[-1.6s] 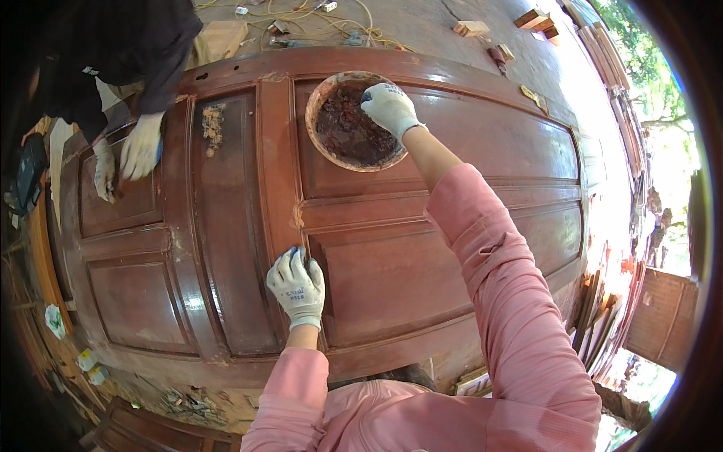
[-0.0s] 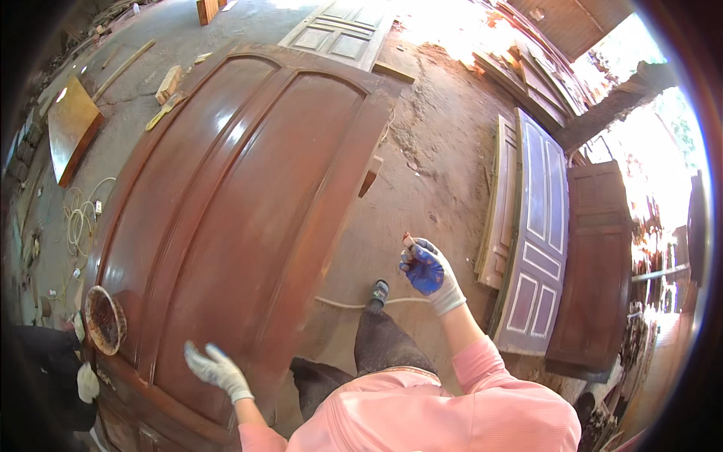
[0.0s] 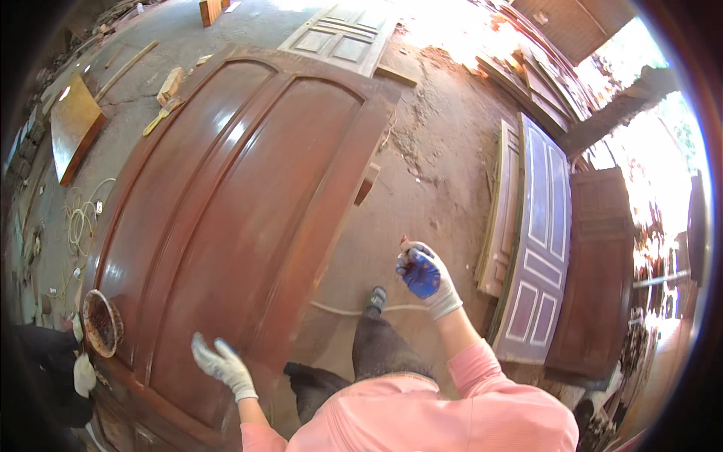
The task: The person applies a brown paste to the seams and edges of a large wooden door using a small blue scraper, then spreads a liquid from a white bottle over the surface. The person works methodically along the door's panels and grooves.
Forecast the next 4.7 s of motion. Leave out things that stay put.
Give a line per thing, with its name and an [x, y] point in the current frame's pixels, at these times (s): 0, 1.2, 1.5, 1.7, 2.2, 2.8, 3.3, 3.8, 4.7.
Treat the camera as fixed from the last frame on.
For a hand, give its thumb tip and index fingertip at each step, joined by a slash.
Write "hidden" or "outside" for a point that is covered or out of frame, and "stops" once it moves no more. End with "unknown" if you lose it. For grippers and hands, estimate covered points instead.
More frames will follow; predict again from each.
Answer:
small blue scraper: [406, 247] [400, 98] [388, 97] [380, 102] [377, 105] [377, 100] [381, 98] [383, 94] [388, 88]
left hand: [213, 341]/[194, 335] [287, 242]/[267, 230] [337, 143]/[320, 134] [342, 136]/[324, 125] stops
right hand: [415, 252]/[405, 244] [405, 99]/[398, 101] [389, 101]/[384, 97] [382, 104]/[378, 100] [382, 107]/[378, 103] [383, 103]/[379, 100] [386, 100]/[382, 97] [386, 95]/[382, 92] [390, 89]/[385, 86]

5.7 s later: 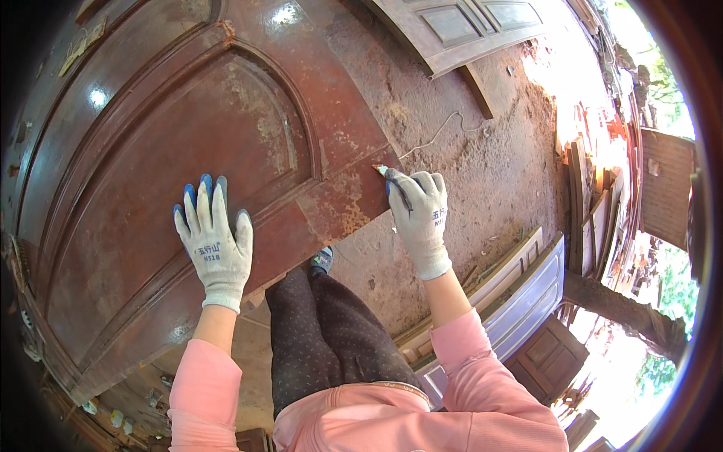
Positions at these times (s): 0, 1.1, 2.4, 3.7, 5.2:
small blue scraper: [390, 176] [358, 194] [341, 193] [341, 200] [342, 205]
right hand: [393, 186]/[392, 173] [363, 205]/[361, 191] [343, 205]/[343, 198] [338, 205]/[342, 196] [337, 218]/[339, 209]

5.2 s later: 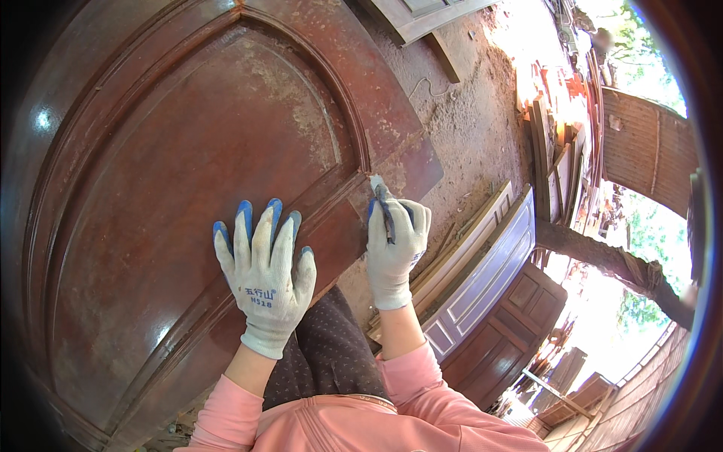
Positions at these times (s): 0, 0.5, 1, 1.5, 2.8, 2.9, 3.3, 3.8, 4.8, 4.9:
small blue scraper: [381, 194] [373, 170] [381, 163] [389, 156] [397, 183] [401, 179] [408, 178] [384, 176] [380, 183] [376, 183]
right hand: [375, 207]/[380, 199] [388, 179]/[389, 180] [382, 166]/[381, 165] [395, 162]/[397, 155] [399, 195]/[399, 181] [410, 187]/[405, 175] [399, 188]/[400, 168] [396, 196]/[389, 183] [385, 201]/[385, 181] [380, 206]/[380, 185]

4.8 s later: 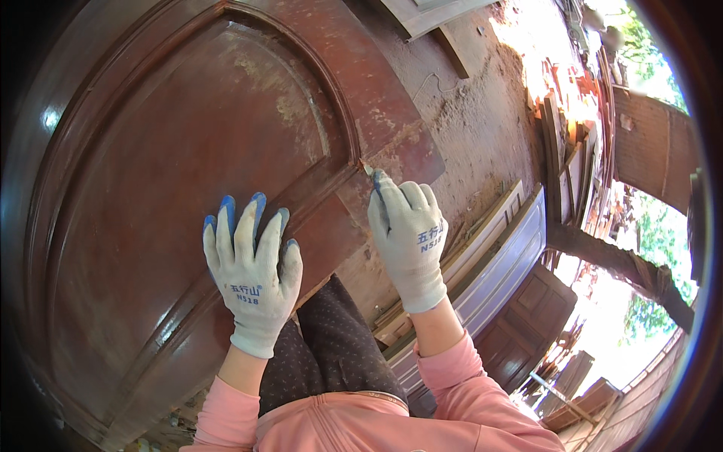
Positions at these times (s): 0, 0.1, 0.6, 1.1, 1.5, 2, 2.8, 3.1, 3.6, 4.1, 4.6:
small blue scraper: [374, 177] [369, 177] [373, 178] [376, 177] [379, 179] [378, 180] [377, 165] [376, 169] [395, 152] [356, 152] [367, 155]
left hand: [289, 241]/[278, 214] [291, 244]/[281, 215] [296, 253]/[289, 221] [298, 253]/[289, 224] [296, 253]/[287, 224] [290, 249]/[280, 221] [289, 241]/[276, 215] [289, 240]/[275, 214] [289, 236]/[277, 211] [281, 233]/[269, 210] [285, 234]/[275, 213]
right hand: [379, 196]/[379, 175] [374, 202]/[373, 179] [373, 205]/[380, 177] [376, 207]/[382, 169] [390, 210]/[377, 180] [392, 210]/[374, 192] [394, 193]/[379, 178] [400, 184]/[387, 171] [404, 163]/[393, 146] [375, 155]/[362, 145] [386, 161]/[372, 150]

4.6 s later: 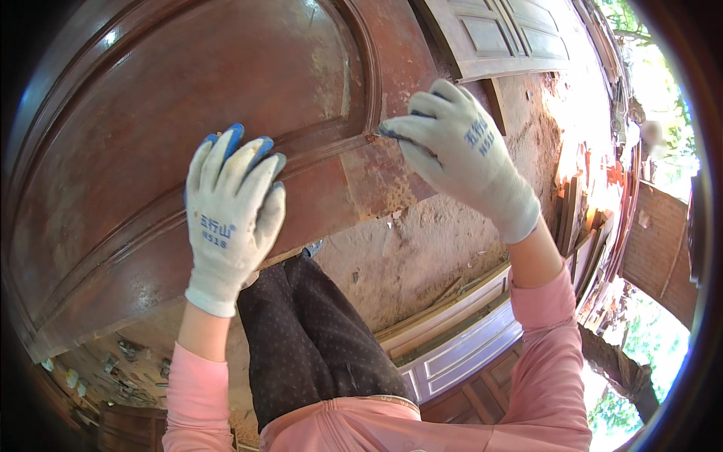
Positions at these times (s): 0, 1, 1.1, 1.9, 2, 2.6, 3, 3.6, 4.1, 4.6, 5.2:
small blue scraper: [387, 132] [389, 152] [389, 153] [394, 136] [396, 133] [375, 110] [367, 106] [369, 109] [372, 114] [376, 119] [382, 112]
left hand: [275, 185]/[274, 159] [351, 206]/[351, 176] [351, 205]/[351, 176] [352, 202]/[352, 174] stops
right hand: [405, 144]/[395, 129] [413, 181]/[393, 158] [413, 182]/[393, 161] [424, 152]/[401, 138] [422, 149]/[402, 134] [384, 109]/[375, 84] [369, 104]/[360, 84] [367, 98]/[352, 78] [375, 104]/[364, 83] [377, 103]/[372, 87] [382, 100]/[378, 79]

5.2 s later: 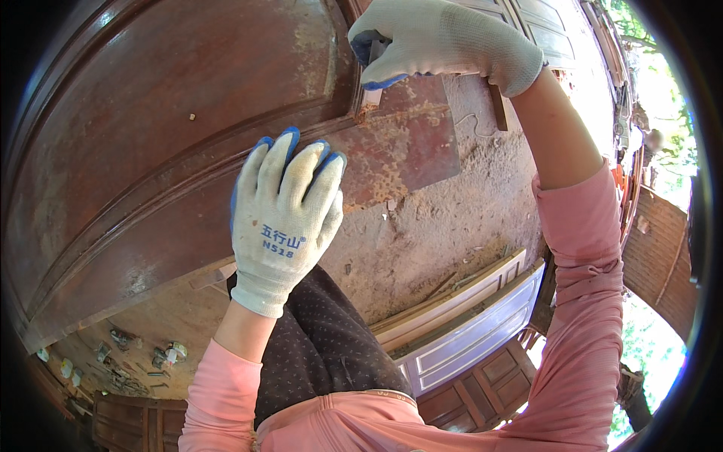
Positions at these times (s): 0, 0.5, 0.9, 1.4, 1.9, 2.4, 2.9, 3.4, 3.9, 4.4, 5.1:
small blue scraper: [373, 94] [373, 92] [368, 96] [366, 90] [357, 84] [371, 87] [378, 97] stops
right hand: [372, 80]/[369, 59] [370, 82]/[372, 61] [367, 83]/[361, 59] [362, 74]/[363, 56] [358, 58]/[361, 61] [378, 60]/[371, 58] [370, 81]/[399, 80] [370, 78]/[399, 82] [373, 79]/[394, 84] [374, 82]/[393, 87] [379, 76]/[401, 81]

